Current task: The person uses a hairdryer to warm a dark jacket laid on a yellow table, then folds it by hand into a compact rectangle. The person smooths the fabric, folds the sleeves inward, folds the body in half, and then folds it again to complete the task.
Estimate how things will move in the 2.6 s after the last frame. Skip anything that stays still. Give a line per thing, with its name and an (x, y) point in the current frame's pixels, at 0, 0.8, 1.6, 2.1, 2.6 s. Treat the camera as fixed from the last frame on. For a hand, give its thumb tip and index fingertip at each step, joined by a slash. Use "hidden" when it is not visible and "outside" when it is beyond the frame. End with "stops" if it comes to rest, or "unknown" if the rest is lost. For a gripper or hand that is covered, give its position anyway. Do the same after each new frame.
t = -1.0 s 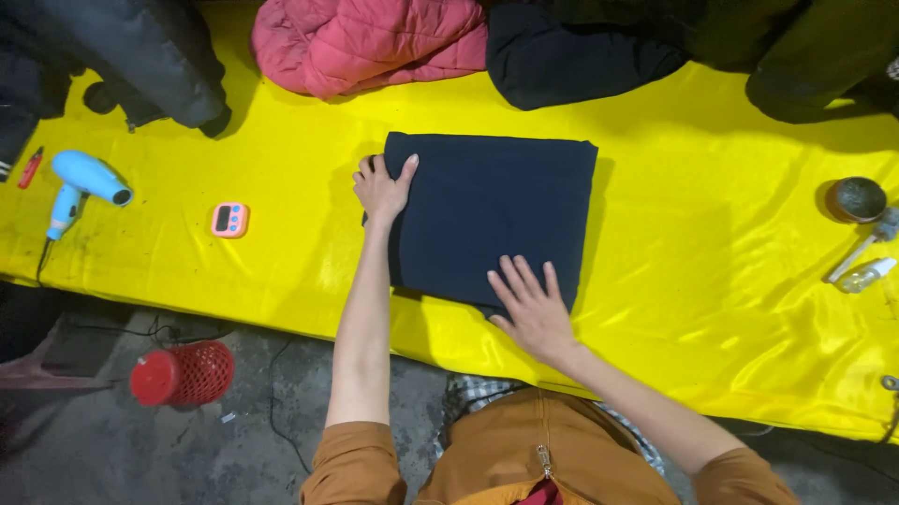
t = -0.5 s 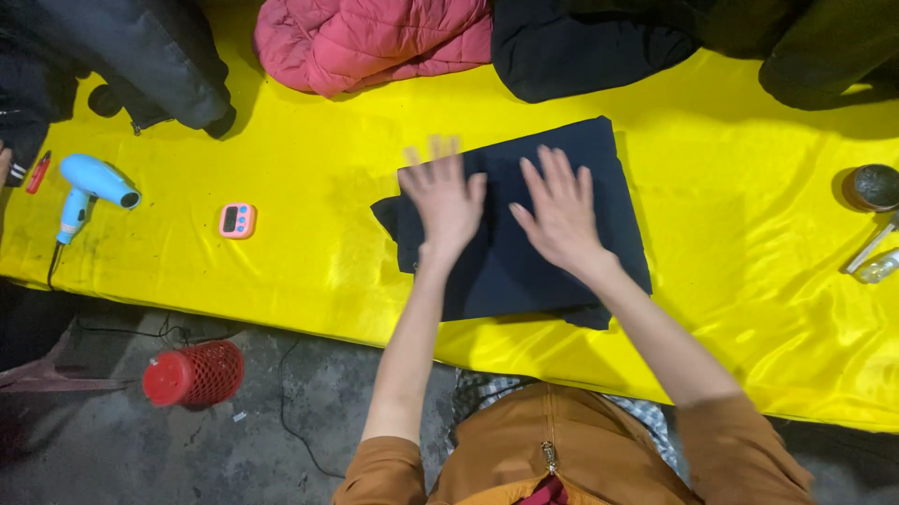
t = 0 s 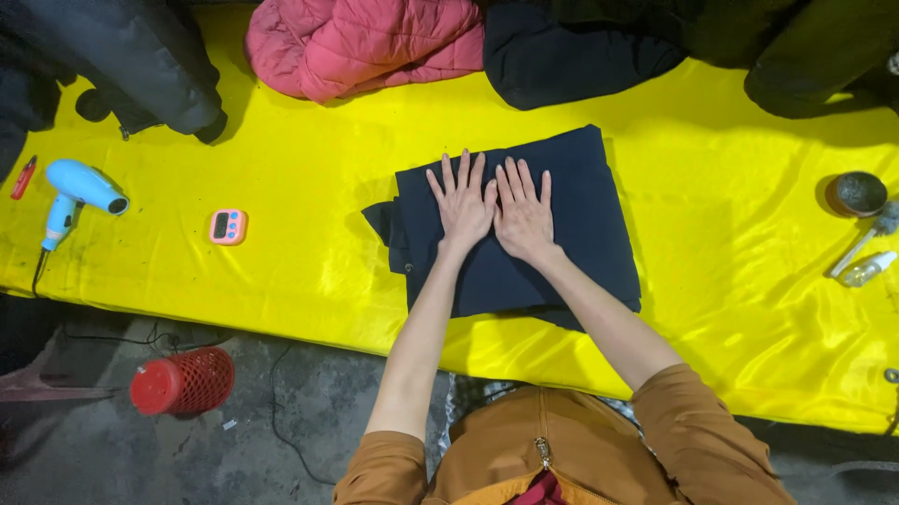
folded dark navy jacket: (515, 227) (517, 226) (511, 236) (517, 235) (523, 245)
left hand: (494, 181)/(482, 152) (508, 250)/(484, 208) (432, 201)/(396, 187) (429, 218)/(395, 202) (425, 234)/(404, 219)
right hand: (494, 204)/(496, 166) (514, 261)/(527, 216) (579, 188)/(609, 161) (599, 196)/(625, 197) (618, 217)/(632, 210)

